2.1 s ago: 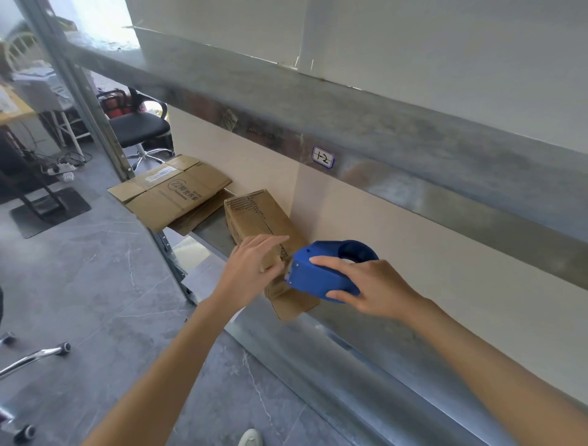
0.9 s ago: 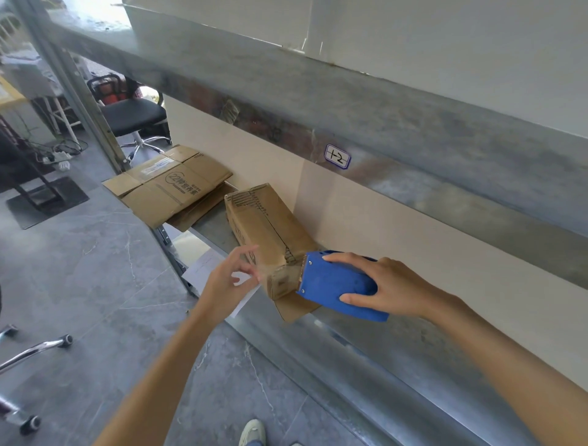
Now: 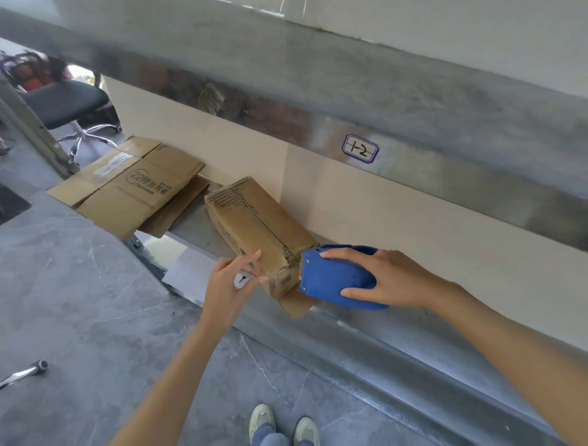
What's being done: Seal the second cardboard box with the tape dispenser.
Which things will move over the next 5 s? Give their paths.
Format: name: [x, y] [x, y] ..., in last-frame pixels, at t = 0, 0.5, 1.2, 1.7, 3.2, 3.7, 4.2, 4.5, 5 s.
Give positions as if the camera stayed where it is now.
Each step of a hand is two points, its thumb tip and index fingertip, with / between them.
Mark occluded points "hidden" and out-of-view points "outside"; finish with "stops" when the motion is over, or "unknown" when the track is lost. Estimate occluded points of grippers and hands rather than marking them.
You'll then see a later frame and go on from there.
blue tape dispenser: [345, 276] [339, 273] [334, 272] [336, 271] [310, 274] [351, 259] [352, 256] [341, 251] [332, 249]
long cardboard box with white label: [260, 238] [257, 236] [252, 234] [255, 236] [245, 244] stops
left hand: [267, 276]/[262, 253] [260, 266]/[259, 259] [269, 266]/[261, 260] [269, 277]/[259, 258] [266, 290]/[258, 245] stops
right hand: [340, 290]/[320, 253] [337, 286]/[319, 249] [333, 286]/[314, 248] [336, 282]/[316, 246] [310, 281]/[287, 248] [352, 268]/[333, 235] [345, 260]/[327, 224] [331, 258]/[314, 224] [317, 263]/[302, 230]

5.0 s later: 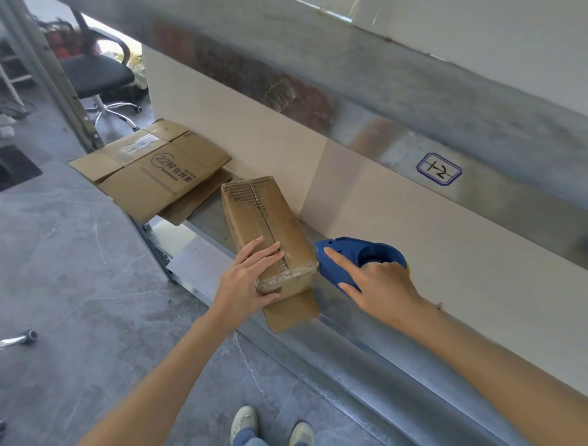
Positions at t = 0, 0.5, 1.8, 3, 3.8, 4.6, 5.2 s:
blue tape dispenser: [360, 263] [351, 271] [372, 270] stops
left hand: [280, 295]/[280, 250] [282, 295]/[279, 250] [287, 285]/[283, 251] [287, 272]/[286, 252] [267, 282]/[278, 263] [261, 278]/[273, 258] [260, 276]/[269, 260]
right hand: [339, 275]/[329, 239] [342, 271]/[349, 240] [297, 276]/[294, 249] [300, 262]/[294, 247] [310, 264]/[294, 249] [315, 261]/[301, 235] [315, 256]/[302, 241]

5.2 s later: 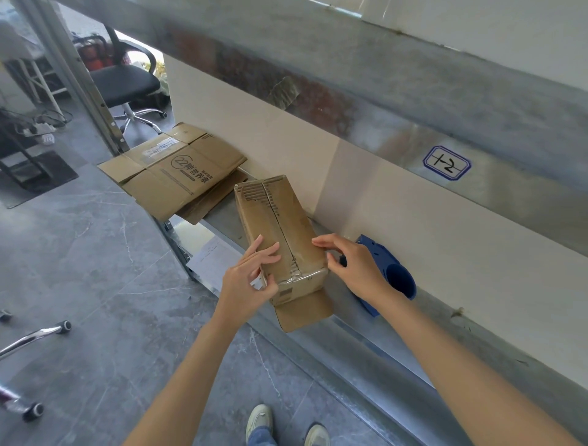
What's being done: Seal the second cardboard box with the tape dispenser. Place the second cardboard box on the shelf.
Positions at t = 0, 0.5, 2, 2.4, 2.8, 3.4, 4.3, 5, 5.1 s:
long cardboard box with white label: [280, 244] [281, 243] [281, 244] [283, 243] [279, 241] [280, 231] [272, 231] stops
left hand: [271, 275]/[280, 259] [268, 269]/[280, 257] [270, 281]/[283, 256] [272, 286]/[283, 254] [292, 284]/[290, 254] [255, 233]/[253, 205] [256, 217]/[260, 179] stops
right hand: [327, 256]/[313, 241] [321, 250]/[311, 235] [336, 264]/[312, 248] [338, 261]/[322, 242] [326, 245]/[324, 229] [322, 242]/[332, 221] [304, 238]/[335, 223] [301, 238]/[328, 225] [300, 237]/[327, 224]

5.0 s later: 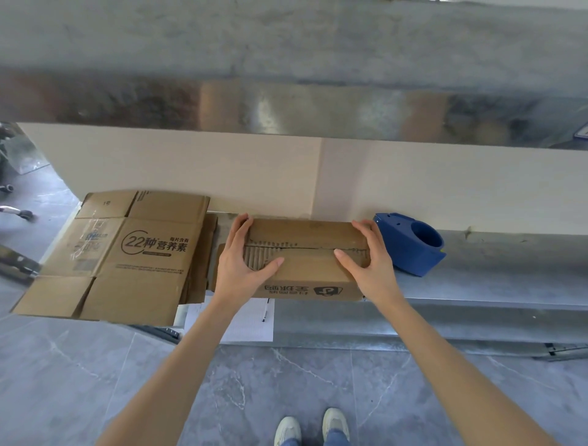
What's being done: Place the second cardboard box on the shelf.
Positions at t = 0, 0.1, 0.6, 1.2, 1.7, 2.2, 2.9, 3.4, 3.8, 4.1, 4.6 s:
long cardboard box with white label: [301, 258] [301, 259] [304, 261] [307, 261] [308, 253] [314, 255] [321, 273] [320, 271] [309, 263] [303, 249] [382, 219]
left hand: [281, 256]/[254, 216] [281, 255]/[253, 217] [272, 289]/[241, 229] [259, 294]/[237, 269] [253, 284]/[233, 247] [254, 287]/[234, 249] [272, 317]/[239, 256] [279, 311]/[241, 245] [277, 287]/[239, 228] [265, 270]/[231, 218] [342, 244]/[303, 175]
right hand: [337, 250]/[351, 222] [337, 249]/[350, 222] [347, 261]/[366, 229] [350, 298]/[373, 265] [356, 283]/[389, 239] [373, 280]/[398, 242] [373, 252]/[400, 249] [368, 256]/[395, 248] [356, 274]/[381, 232] [365, 247]/[389, 211] [447, 228]/[462, 197]

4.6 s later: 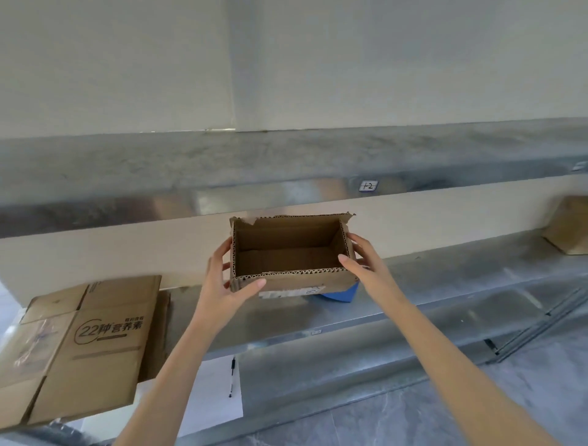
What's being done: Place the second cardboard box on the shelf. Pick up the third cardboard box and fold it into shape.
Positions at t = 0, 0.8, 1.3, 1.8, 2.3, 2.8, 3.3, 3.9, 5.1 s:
long cardboard box with white label: [290, 256] [553, 243] [559, 226] [557, 229] [565, 224] [587, 224] outside hidden hidden
left hand: [268, 279]/[234, 238] [511, 247]/[483, 213] [537, 227]/[503, 206] [542, 222]/[505, 211] [540, 228]/[517, 216] [551, 228]/[527, 219] [508, 224]/[486, 208] [386, 305]/[347, 289] [61, 341]/[10, 322]
right hand: [339, 255]/[345, 233] outside outside [583, 221]/[575, 217] [582, 218]/[572, 216] outside/[584, 205] [541, 206]/[523, 194] [398, 256]/[376, 236] [139, 294]/[137, 258]

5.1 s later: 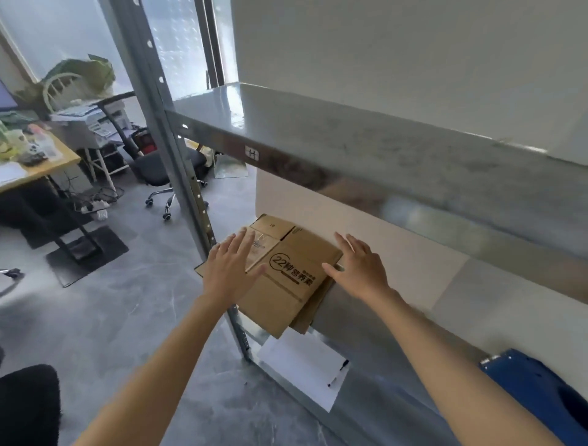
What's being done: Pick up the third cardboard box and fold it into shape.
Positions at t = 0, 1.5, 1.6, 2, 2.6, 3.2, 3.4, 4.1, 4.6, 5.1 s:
cardboard box printed with 22: [274, 271] [289, 250] [308, 259] [407, 313] [428, 326] [416, 321] [416, 319] [415, 325] [390, 309] [415, 321]
left hand: [265, 260]/[250, 227] [266, 240]/[271, 211] [283, 254]/[286, 219] [372, 339]/[365, 252] [393, 338]/[397, 273] [392, 293]/[393, 275] [392, 294]/[391, 249] [392, 291]/[402, 265] [372, 275]/[380, 251] [396, 288]/[404, 265]
right hand: [323, 261]/[337, 230] [314, 261]/[363, 242] [332, 268]/[389, 245] [414, 340]/[523, 304] [449, 359]/[496, 324] [459, 323]/[484, 324] [452, 321]/[502, 295] [449, 322]/[457, 296] [418, 301]/[430, 277] [449, 316]/[461, 292]

